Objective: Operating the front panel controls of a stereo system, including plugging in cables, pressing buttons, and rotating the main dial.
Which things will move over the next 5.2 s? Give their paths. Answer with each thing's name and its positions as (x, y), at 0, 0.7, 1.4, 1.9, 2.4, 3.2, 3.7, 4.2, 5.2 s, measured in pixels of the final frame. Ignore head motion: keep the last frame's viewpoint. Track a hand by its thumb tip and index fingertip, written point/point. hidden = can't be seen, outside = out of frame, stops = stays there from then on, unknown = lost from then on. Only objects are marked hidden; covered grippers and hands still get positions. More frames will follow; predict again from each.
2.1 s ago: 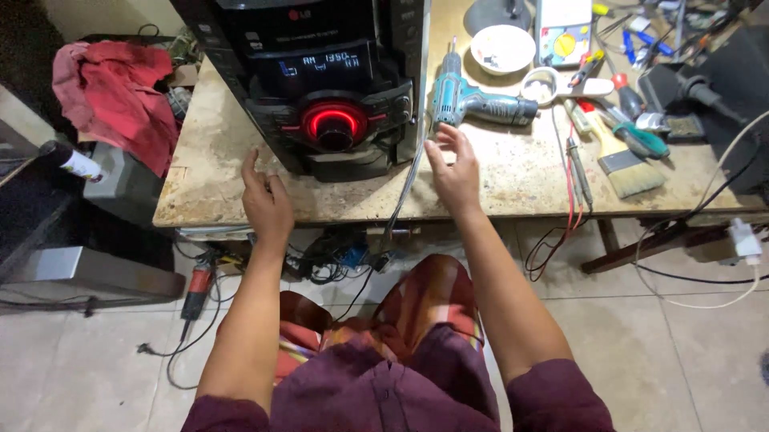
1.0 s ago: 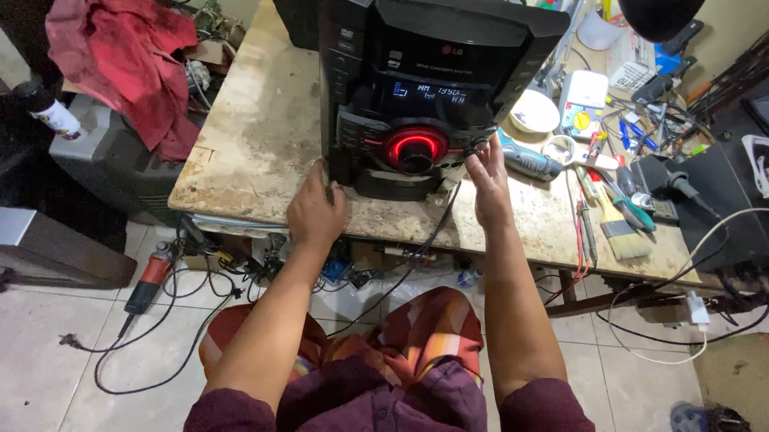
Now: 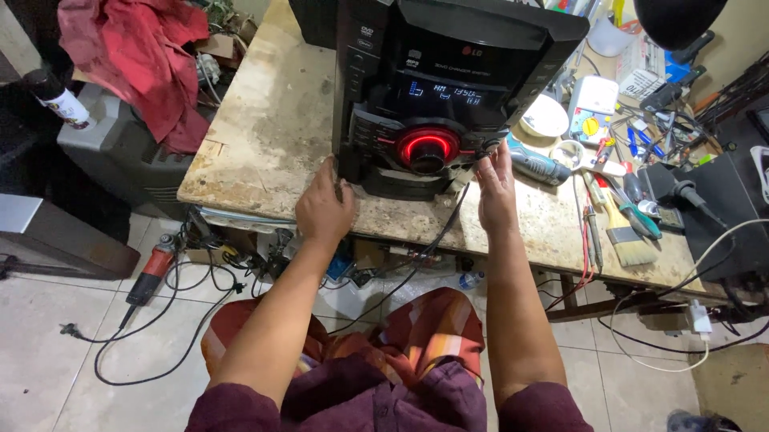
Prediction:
left hand: (342, 182)/(329, 158) (348, 178)/(332, 155) (372, 180)/(331, 149) stops
right hand: (481, 159)/(501, 132) (474, 164)/(500, 133) (470, 161)/(501, 130) (480, 162)/(508, 133) (479, 165)/(509, 135) (480, 166)/(506, 134) (485, 166)/(502, 136) (491, 161)/(500, 135) (502, 155)/(505, 131)

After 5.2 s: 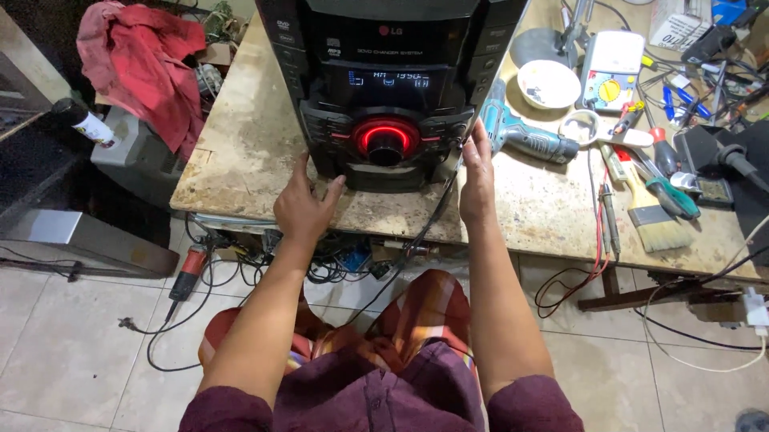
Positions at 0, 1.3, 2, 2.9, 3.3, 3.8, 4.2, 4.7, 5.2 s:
left hand: (341, 176)/(304, 154) (341, 183)/(303, 150) (326, 189)/(295, 145) (326, 190)/(298, 149) (323, 190)/(300, 149) (321, 187)/(300, 148) (317, 185)/(295, 147) (324, 187)/(304, 147) (328, 187)/(307, 150)
right hand: (466, 139)/(477, 111) (438, 167)/(462, 143) (444, 164)/(461, 145) (449, 162)/(471, 144) (442, 163)/(466, 144) (441, 164)/(464, 149) (441, 163)/(462, 148) (446, 162)/(470, 149) (436, 166)/(463, 146)

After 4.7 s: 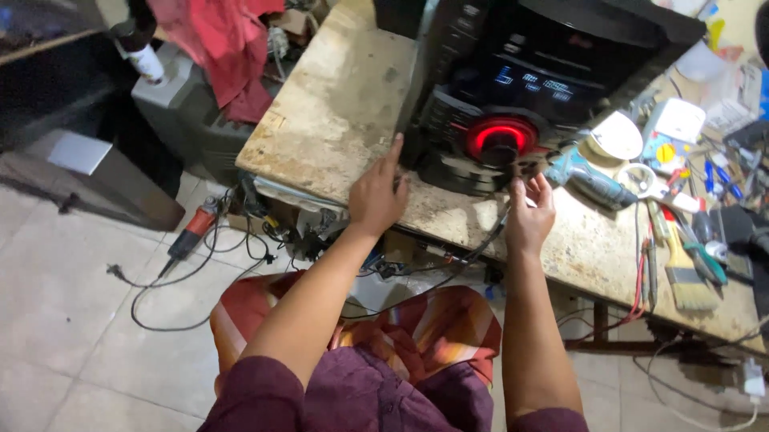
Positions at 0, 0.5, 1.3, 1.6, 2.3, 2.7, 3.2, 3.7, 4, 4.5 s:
right hand: (516, 180)/(539, 173) (506, 181)/(535, 168) (534, 171)/(570, 148) (558, 150)/(596, 118) (562, 148)/(597, 120) (563, 145)/(598, 119) (555, 144)/(596, 119) (557, 144)/(599, 118) (561, 143)/(602, 117) (517, 158)/(549, 144)

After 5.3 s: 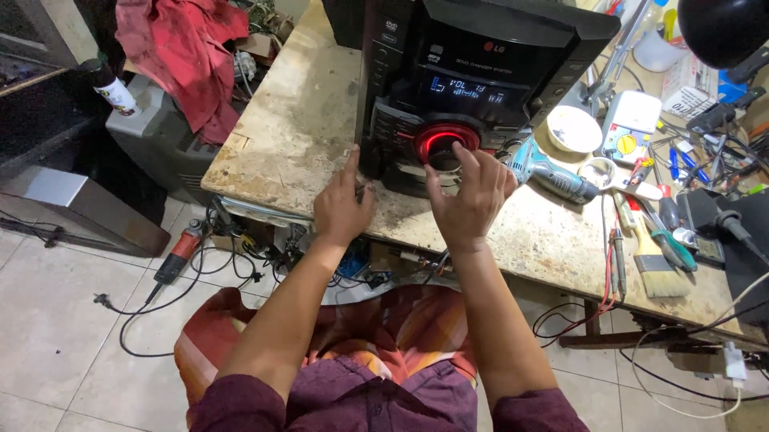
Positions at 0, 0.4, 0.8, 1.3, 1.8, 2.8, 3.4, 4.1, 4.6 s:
left hand: (366, 185)/(353, 145) (366, 185)/(354, 144) (367, 185)/(355, 145) (378, 177)/(371, 138) (392, 167)/(387, 125) (392, 170)/(382, 125) (388, 174)/(378, 132) (384, 169)/(377, 129) (391, 166)/(382, 123)
right hand: (426, 161)/(454, 143) (425, 170)/(464, 151) (500, 192)/(490, 195) (484, 191)/(477, 199) (480, 192)/(475, 200) (473, 195)/(473, 200) stops

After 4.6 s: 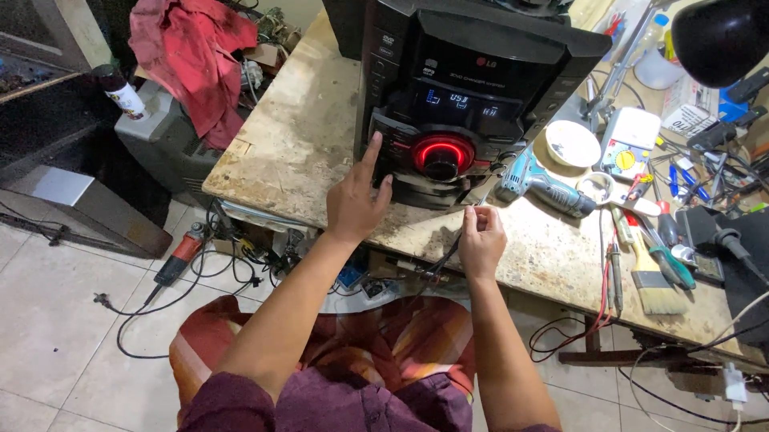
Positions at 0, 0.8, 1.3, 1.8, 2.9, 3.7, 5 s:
left hand: (386, 175)/(378, 133) (358, 179)/(339, 148) (370, 171)/(369, 133) (370, 168)/(373, 130) (342, 170)/(320, 141) (339, 169)/(329, 148) (337, 165)/(341, 162)

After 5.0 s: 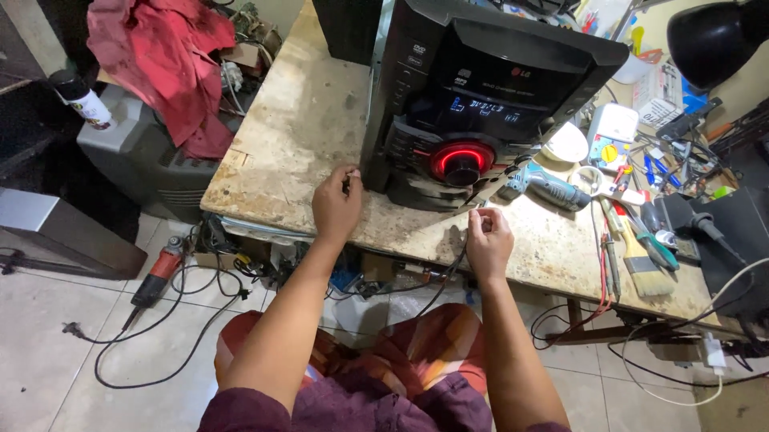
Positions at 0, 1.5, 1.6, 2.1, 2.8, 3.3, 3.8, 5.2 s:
left hand: (353, 174)/(354, 170) (356, 175)/(361, 173) (356, 175)/(360, 173) (356, 174)/(358, 172) (356, 175)/(355, 173) (358, 176)/(359, 173) (357, 176)/(358, 174) (373, 167)/(369, 157)

